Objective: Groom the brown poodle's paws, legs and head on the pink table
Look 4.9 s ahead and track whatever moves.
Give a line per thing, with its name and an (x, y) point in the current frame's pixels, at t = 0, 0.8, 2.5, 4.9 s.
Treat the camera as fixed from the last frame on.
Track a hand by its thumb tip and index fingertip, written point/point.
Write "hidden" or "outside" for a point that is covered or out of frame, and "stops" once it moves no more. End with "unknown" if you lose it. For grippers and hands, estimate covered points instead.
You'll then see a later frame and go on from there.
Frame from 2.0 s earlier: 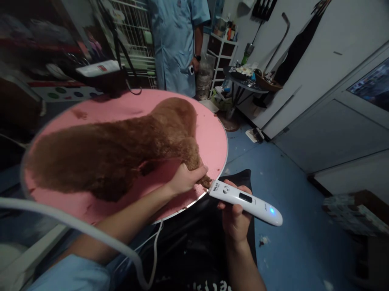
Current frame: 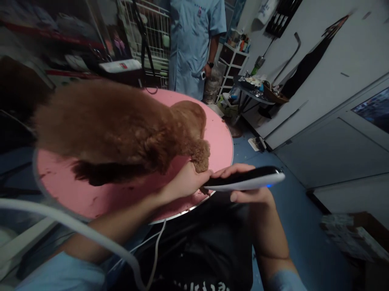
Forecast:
white electric pet clipper: (244, 179) (242, 192) (225, 237) (250, 216)
brown poodle: (128, 133) (130, 131) (138, 129) (149, 126)
left hand: (211, 173)/(205, 177) (210, 173)/(199, 177) (226, 153)/(220, 165) (229, 155)/(221, 161)
right hand: (233, 203)/(224, 180) (247, 195)/(238, 186) (205, 239)/(237, 230) (239, 225)/(245, 203)

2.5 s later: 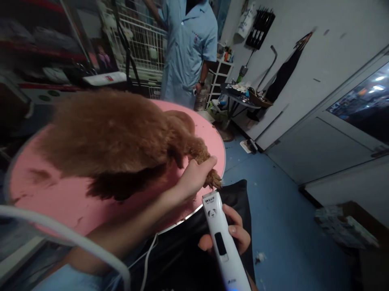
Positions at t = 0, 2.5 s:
white electric pet clipper: (222, 242) (245, 218)
brown poodle: (128, 141) (139, 138)
right hand: (202, 247)/(233, 233) (235, 228)/(239, 205)

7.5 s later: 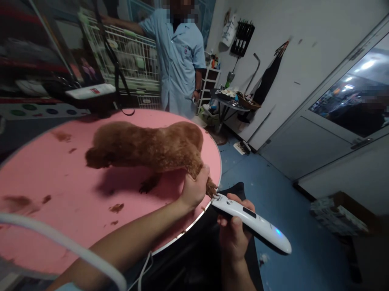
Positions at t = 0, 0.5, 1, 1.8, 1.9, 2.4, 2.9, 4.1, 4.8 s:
white electric pet clipper: (249, 220) (251, 229) (246, 226) (238, 204) (236, 203) (242, 217) (251, 243) (211, 140) (230, 179)
brown poodle: (153, 148) (151, 146) (163, 157) (153, 144) (153, 144) (148, 137) (156, 129) (159, 120) (158, 119)
left hand: (209, 162)/(206, 178) (216, 167)/(211, 183) (209, 163)/(205, 176) (162, 170)/(158, 173) (182, 172)/(178, 170) (189, 157)/(192, 160) (189, 139)/(193, 141) (192, 150)/(190, 150) (190, 152)/(188, 149)
right hand: (236, 216)/(241, 205) (239, 225)/(245, 213) (238, 224)/(244, 212) (240, 198)/(230, 198) (237, 199)/(227, 197) (224, 265)/(230, 249) (267, 231)/(266, 223) (196, 156)/(197, 151) (227, 177)/(226, 174)

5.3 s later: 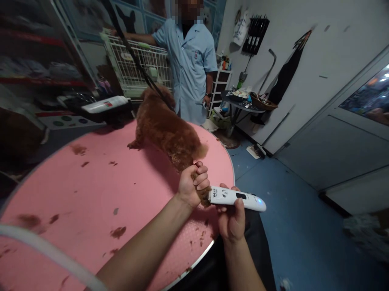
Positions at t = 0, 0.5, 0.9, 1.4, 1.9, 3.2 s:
white electric pet clipper: (238, 199) (240, 229) (234, 236) (215, 245) (217, 250) (237, 208)
left hand: (201, 167)/(198, 166) (202, 169)/(198, 167) (203, 168)/(198, 165) (202, 166)/(196, 162) (204, 167)/(198, 162) (197, 162)/(192, 158)
right hand: (240, 198)/(234, 191) (222, 223)/(234, 210) (213, 234)/(224, 219) (197, 234)/(211, 225) (204, 226)/(213, 219) (236, 213)/(234, 194)

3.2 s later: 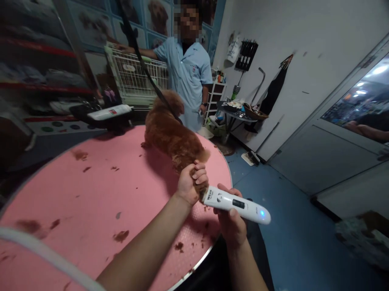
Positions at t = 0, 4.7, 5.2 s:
white electric pet clipper: (237, 205) (255, 223) (248, 233)
brown poodle: (173, 136) (170, 140) (167, 141)
left hand: (199, 166)/(195, 162) (223, 172)/(220, 174) (227, 175)/(222, 183)
right hand: (237, 209)/(234, 194) (243, 219)/(250, 208) (229, 230)/(242, 215)

